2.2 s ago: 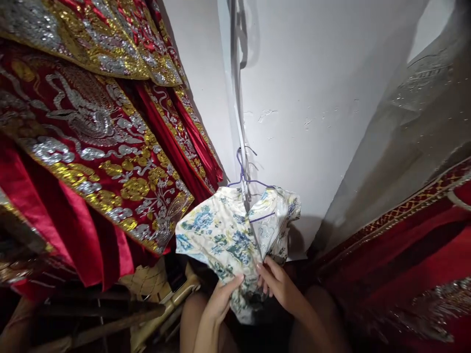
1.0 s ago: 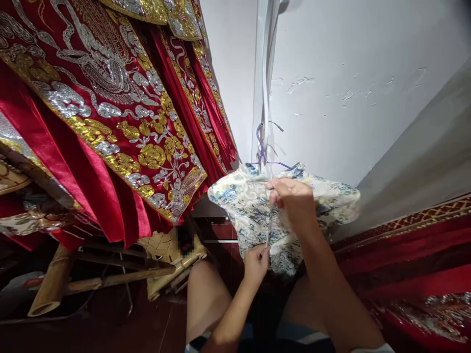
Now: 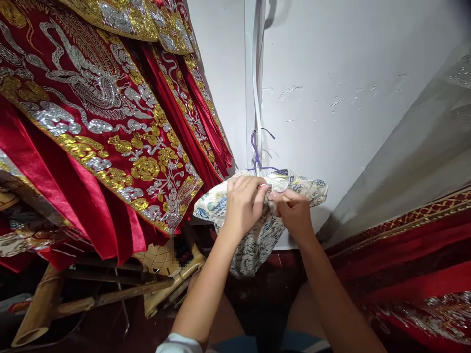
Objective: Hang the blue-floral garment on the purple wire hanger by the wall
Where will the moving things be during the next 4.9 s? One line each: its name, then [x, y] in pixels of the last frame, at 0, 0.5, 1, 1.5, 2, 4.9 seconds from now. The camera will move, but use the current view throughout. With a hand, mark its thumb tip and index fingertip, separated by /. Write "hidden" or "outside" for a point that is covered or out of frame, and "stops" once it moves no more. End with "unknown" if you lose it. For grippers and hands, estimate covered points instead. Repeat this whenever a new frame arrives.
white blue-floral garment: [262, 218] [269, 219] [281, 239] [273, 254] [248, 242] [266, 228]
purple wire hanger: [259, 166] [259, 166] [259, 166] [259, 166] [259, 166] [289, 161]
left hand: [267, 186]/[267, 188] [211, 195]/[213, 201] [254, 222]/[255, 224] [268, 262]/[268, 259] [209, 226]/[211, 221] [227, 229]/[235, 225]
right hand: [272, 193]/[276, 209] [268, 234]/[271, 245] [288, 249]/[291, 258] [280, 215]/[274, 215] [279, 201]/[287, 206] [333, 183]/[311, 186]

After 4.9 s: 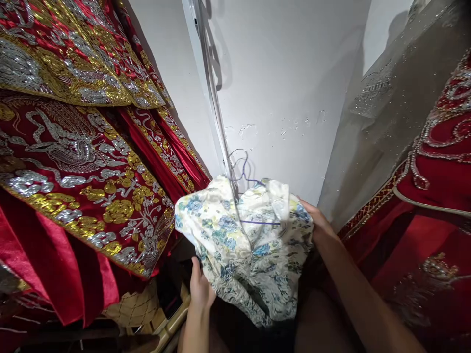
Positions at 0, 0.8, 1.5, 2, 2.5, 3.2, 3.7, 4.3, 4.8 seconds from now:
white blue-floral garment: [247, 250] [236, 257] [231, 255] [233, 249] [246, 245] [246, 247] [255, 238] [287, 265] [262, 280]
purple wire hanger: [246, 188] [232, 200] [239, 195] stops
left hand: [209, 258]/[219, 253] [211, 273]/[216, 266] [228, 280]/[224, 274] [235, 285]/[215, 278] [256, 281]/[259, 290] [235, 216]/[238, 218] [204, 242]/[205, 236] [270, 254]/[272, 260] [252, 298]/[254, 286]
right hand: [295, 198]/[280, 203] [302, 224]/[297, 225] [243, 279]/[247, 290] [253, 281]/[257, 291] [250, 227]/[251, 238] [247, 221]/[247, 231] [261, 255]/[265, 269] [280, 280]/[278, 274] [259, 241]/[252, 234]

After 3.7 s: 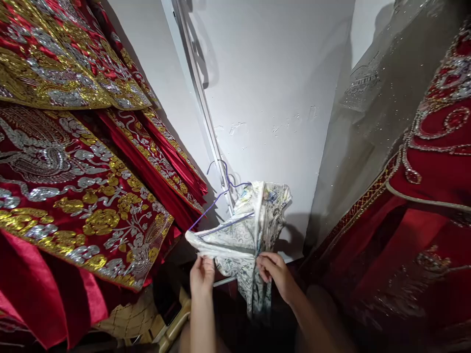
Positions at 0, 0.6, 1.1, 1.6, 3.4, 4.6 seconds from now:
white blue-floral garment: [250, 240] [283, 266] [259, 284] [229, 283] [240, 261] [231, 269]
purple wire hanger: [227, 198] [227, 198] [227, 198] [227, 198] [227, 194] [207, 233]
left hand: [198, 247]/[199, 241] [265, 257]/[268, 263] [249, 303]/[251, 290] [183, 291]/[193, 277] [169, 243]/[196, 241] [213, 211]/[217, 220]
right hand: [257, 258]/[261, 272] [277, 281]/[276, 275] [254, 244]/[246, 237] unknown

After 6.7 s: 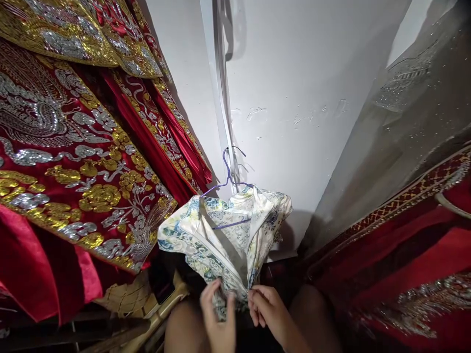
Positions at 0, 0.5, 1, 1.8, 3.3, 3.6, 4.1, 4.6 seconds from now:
white blue-floral garment: [230, 245] [241, 238] [236, 244] [237, 250] [249, 291] [248, 283] [228, 264] [243, 256]
left hand: [227, 291]/[215, 281] [253, 287]/[253, 300] [245, 268]/[243, 272] [235, 216]/[235, 220] [235, 282]/[229, 247] [230, 286]/[234, 273] [186, 252]/[193, 249] [200, 212]/[206, 204]
right hand: [246, 290]/[249, 307] [250, 278]/[254, 295] [246, 221]/[243, 233] [240, 221]/[245, 238] [246, 267]/[243, 261] [251, 240]/[257, 241] [254, 207]/[258, 214] [266, 234]/[261, 234]

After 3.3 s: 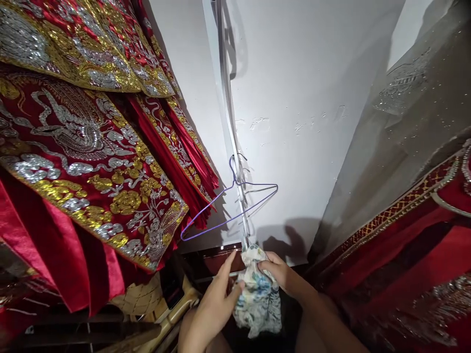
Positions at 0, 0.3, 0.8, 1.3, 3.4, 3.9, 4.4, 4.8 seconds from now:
white blue-floral garment: [258, 292] [256, 283] [237, 265] [250, 257] [239, 256] [233, 289] [247, 247] [248, 245]
purple wire hanger: [233, 201] [233, 201] [233, 201] [233, 201] [173, 211] [229, 245] [254, 172] [256, 174]
left hand: [243, 283]/[237, 249] [239, 286]/[242, 275] [196, 254]/[202, 252] [209, 215]/[215, 207] [193, 220]/[195, 223] unknown
right hand: [254, 268]/[250, 263] [258, 241]/[263, 242] [260, 210]/[264, 217] [272, 237]/[267, 236] [322, 328]/[266, 279] [300, 250]/[290, 254] [325, 203]/[315, 202] [329, 202]/[318, 204]

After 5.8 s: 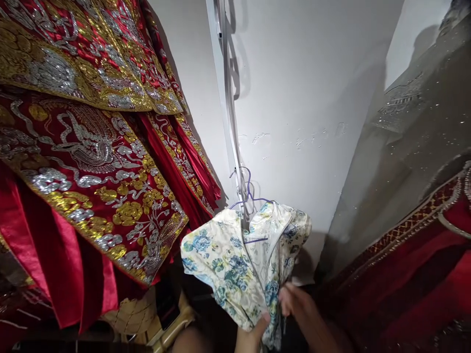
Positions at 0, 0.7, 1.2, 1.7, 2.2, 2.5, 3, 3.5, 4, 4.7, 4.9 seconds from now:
white blue-floral garment: [247, 263] [247, 266] [241, 264] [253, 258] [254, 255] [256, 258] [250, 259] [262, 252] [286, 277] [265, 304] [244, 297]
left hand: [267, 312]/[256, 291] [280, 319]/[267, 301] [273, 318]/[264, 307] [266, 313]/[255, 299] [270, 304]/[273, 309] [269, 301]/[270, 309] [239, 229]/[242, 231] [210, 254]/[209, 257] [250, 273]/[248, 284] [251, 309]/[248, 320] [216, 290]/[212, 301]
right hand: [283, 289]/[288, 304] [270, 301]/[282, 314] [265, 287]/[278, 305] [265, 301]/[276, 321] [263, 252]/[264, 263] [261, 229]/[259, 237] [258, 245]/[267, 256] [267, 281]/[272, 295] [293, 307]/[305, 319] [277, 243]/[271, 236] [262, 226]/[258, 227]

